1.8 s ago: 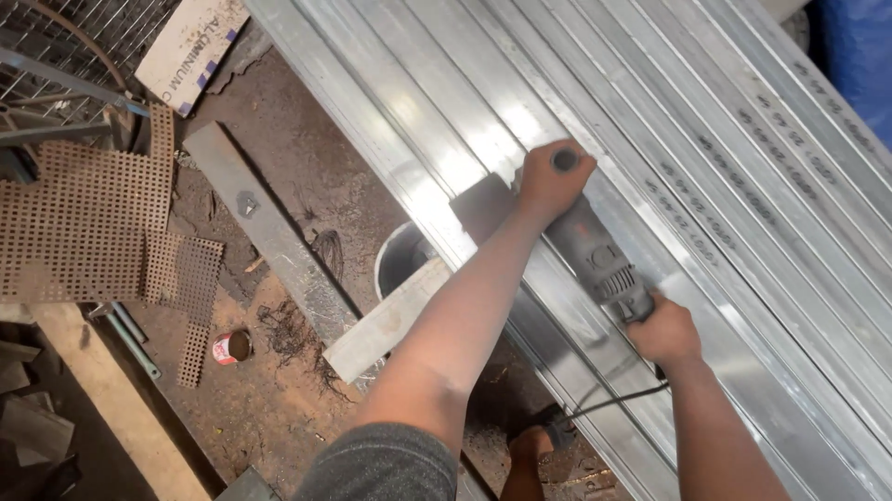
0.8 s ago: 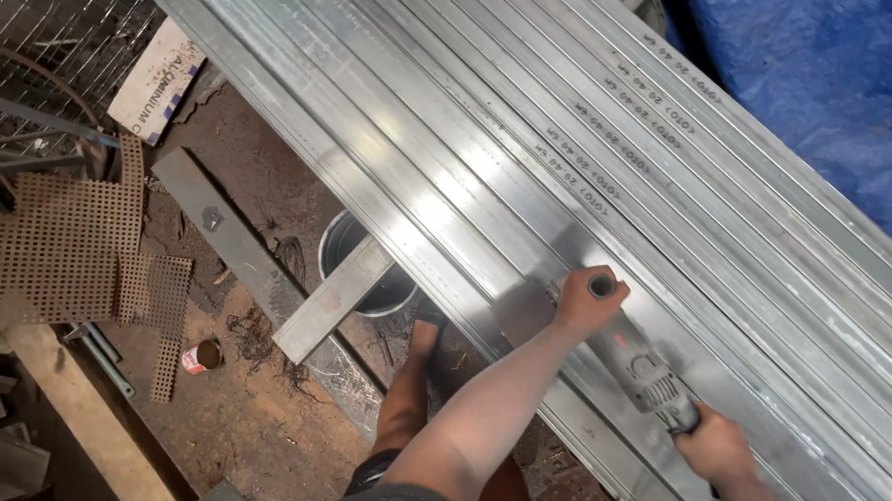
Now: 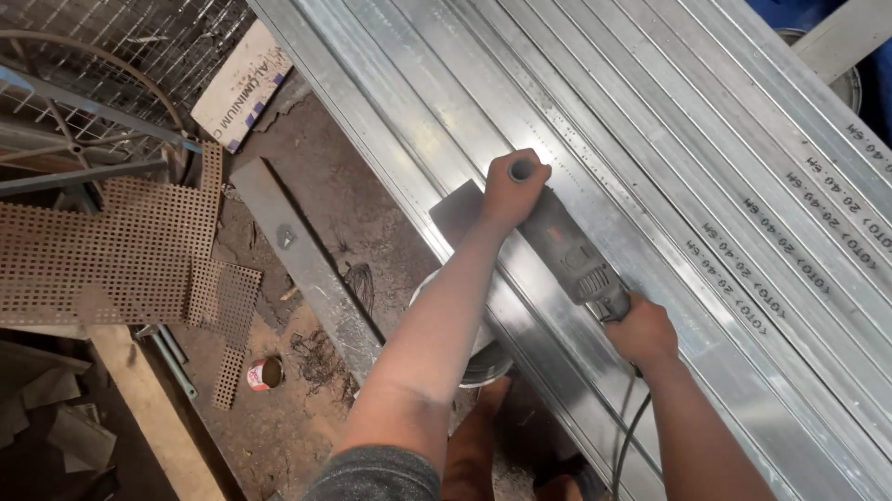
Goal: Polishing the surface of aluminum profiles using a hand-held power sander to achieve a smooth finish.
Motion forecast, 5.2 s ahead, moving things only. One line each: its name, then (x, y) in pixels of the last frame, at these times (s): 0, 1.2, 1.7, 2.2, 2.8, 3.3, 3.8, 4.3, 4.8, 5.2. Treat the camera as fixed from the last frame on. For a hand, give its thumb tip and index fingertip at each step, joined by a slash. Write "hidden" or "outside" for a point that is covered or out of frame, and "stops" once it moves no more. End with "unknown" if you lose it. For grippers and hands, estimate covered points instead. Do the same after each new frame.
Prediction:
gray corded drum sander: (549, 234) outside (646, 341) (569, 215) (714, 344) outside (710, 343) (630, 214) (727, 341) (841, 496)
left hand: (543, 167)/(542, 179) (847, 476)/(826, 494) (658, 282)/(656, 291) (565, 144)/(562, 158) (732, 280)/(728, 288) outside (737, 278)/(732, 280) (637, 140)/(635, 153) (753, 272)/(748, 284) outside/(891, 468)
right hand: (613, 326)/(623, 302) outside (702, 444)/(705, 419) (632, 319)/(638, 297) (787, 452)/(781, 424) outside (758, 443)/(764, 428) (694, 322)/(696, 303) (779, 447)/(782, 418) outside

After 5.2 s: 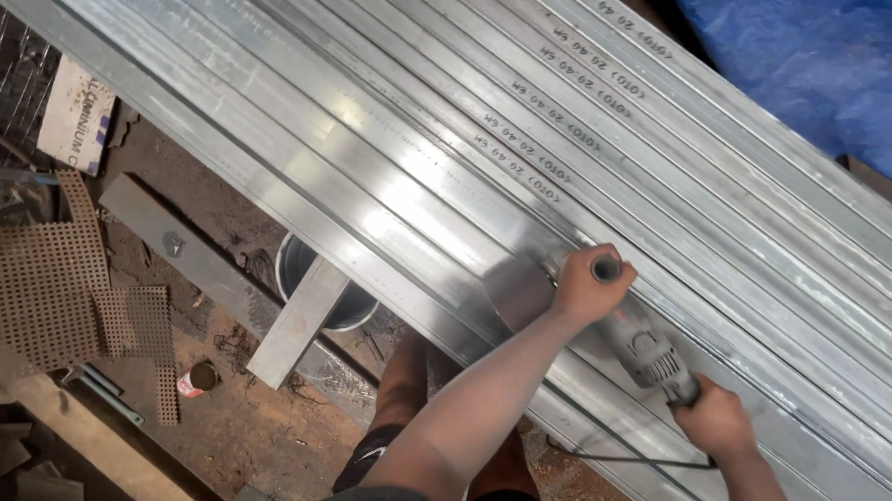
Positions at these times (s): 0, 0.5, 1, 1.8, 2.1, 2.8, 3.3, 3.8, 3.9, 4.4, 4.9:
gray corded drum sander: (627, 324) (665, 295) (462, 141) (517, 173) (616, 254) (550, 201) (411, 90) (503, 164) (540, 196) (659, 332) (480, 306)
left hand: (628, 266)/(616, 282) (686, 230)/(663, 243) (432, 64)/(425, 78) (507, 84)/(497, 96) (627, 186)/(613, 197) (549, 128)/(540, 134) (375, 2)/(361, 17) (486, 84)/(472, 102) (530, 120)/(518, 134) (674, 275)/(650, 289) (464, 246)/(450, 260)
right hand: (675, 405)/(681, 386) (721, 391)/(730, 375) (552, 220)/(558, 208) (595, 253)/(598, 235) (676, 343)/(688, 332) (620, 286)/(627, 271) (499, 182)/(506, 176) (580, 244)/(585, 229) (612, 276)/(619, 261) (712, 419)/(723, 405) (549, 379)/(559, 361)

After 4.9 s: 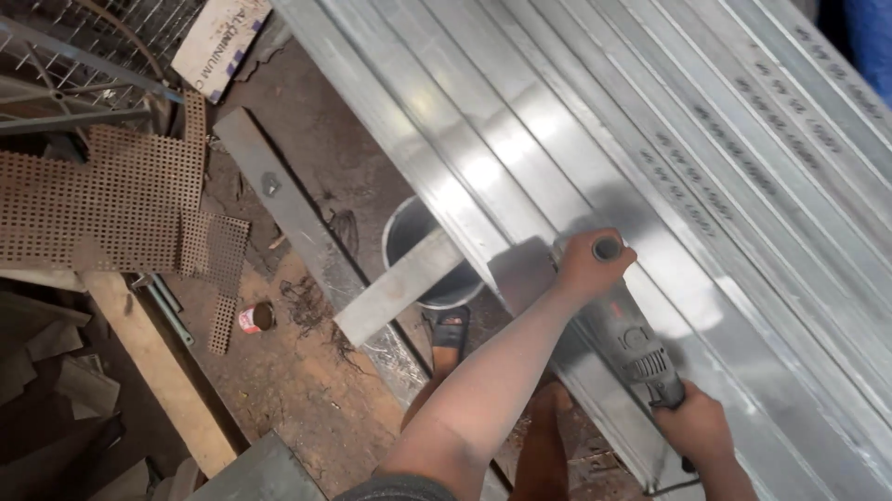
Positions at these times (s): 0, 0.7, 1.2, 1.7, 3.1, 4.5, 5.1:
gray corded drum sander: (612, 316) (469, 219) (392, 355) (180, 374) (183, 200) (417, 118) (363, 54)
left hand: (633, 251)/(616, 261) (451, 146)/(450, 151) (324, 305)/(318, 329) (79, 343)/(71, 373) (126, 123)/(109, 142) (387, 22)/(379, 41) outside
right hand: (660, 408)/(668, 393) (524, 310)/(542, 291) (461, 433)/(482, 400) (305, 450)/(314, 432) (245, 328)/(273, 313) (465, 211)/(484, 208) (421, 141)/(439, 141)

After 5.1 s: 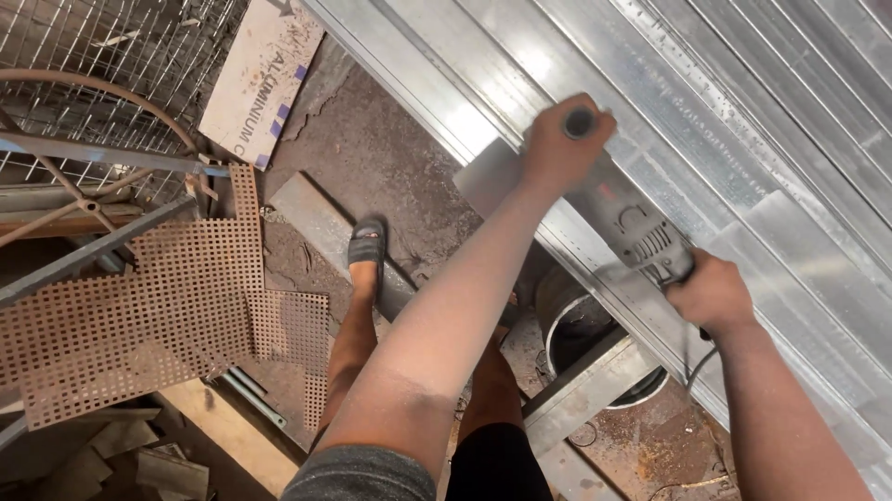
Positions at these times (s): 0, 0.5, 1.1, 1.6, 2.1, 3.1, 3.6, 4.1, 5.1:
gray corded drum sander: (605, 198) (738, 314) (767, 364) (610, 184) (614, 201) (727, 320) (533, 120) (462, 28) (668, 230)
left hand: (611, 109)/(598, 136) (777, 251)/(742, 270) (811, 311)/(782, 329) (625, 106)/(613, 127) (626, 124)/(608, 146) (759, 264)/(736, 281) (527, 14)/(503, 40) outside (685, 139)/(660, 161)
right hand: (672, 285)/(675, 270) (785, 399)/(795, 387) (810, 455)/(820, 427) (666, 278)/(673, 251) (669, 289)/(679, 238) (767, 405)/(775, 384) (608, 212)/(615, 204) (544, 119)/(555, 119) (730, 325)/(746, 304)

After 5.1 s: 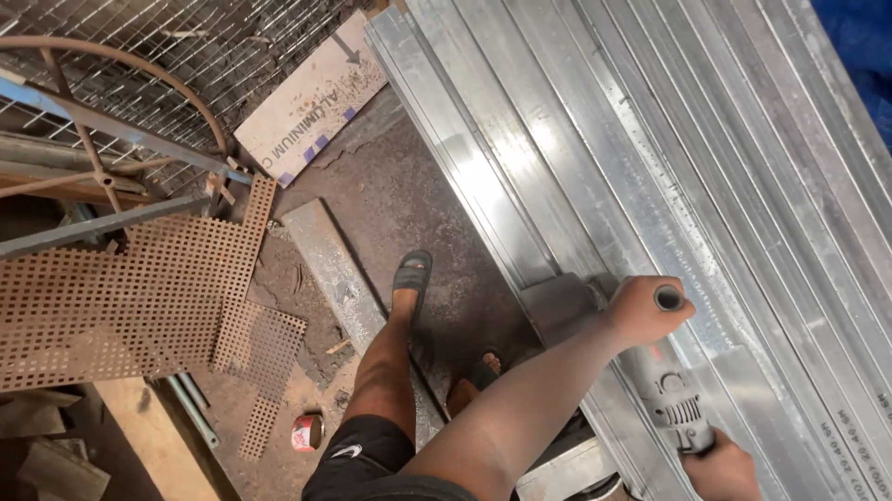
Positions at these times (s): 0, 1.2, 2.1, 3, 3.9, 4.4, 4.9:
gray corded drum sander: (652, 360) (471, 60) (591, 248) (470, 56) (516, 135) (615, 330) (527, 183)
left hand: (687, 303)/(666, 314) outside (599, 154)/(579, 174) outside (527, 37)/(522, 53) (639, 257)/(615, 274) (534, 104)/(531, 119)
right hand: (685, 452)/(699, 435) (519, 154)/(535, 157) (645, 343)/(657, 324) (510, 140)/(529, 141) (556, 218)/(573, 209) (645, 414)/(649, 401) (560, 275)/(579, 260)

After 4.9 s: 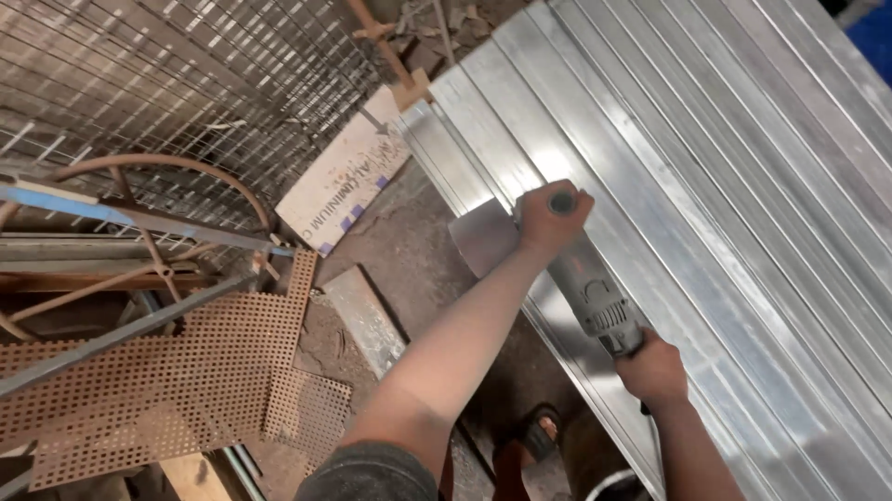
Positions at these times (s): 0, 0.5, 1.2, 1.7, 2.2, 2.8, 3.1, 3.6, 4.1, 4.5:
gray corded drum sander: (576, 266) (490, 134) (489, 122) (482, 118) (488, 103) (702, 309) (764, 465) outside (786, 426) (821, 460)
left hand: (579, 195)/(577, 211) (483, 43)/(469, 68) (485, 27)/(473, 50) (476, 20)/(459, 45) unknown
right hand: (620, 357)/(637, 335) (537, 218)/(554, 211) (529, 206)/(542, 205) (529, 206)/(536, 202) (527, 197)/(534, 192) (726, 414)/(736, 401) outside outside outside outside

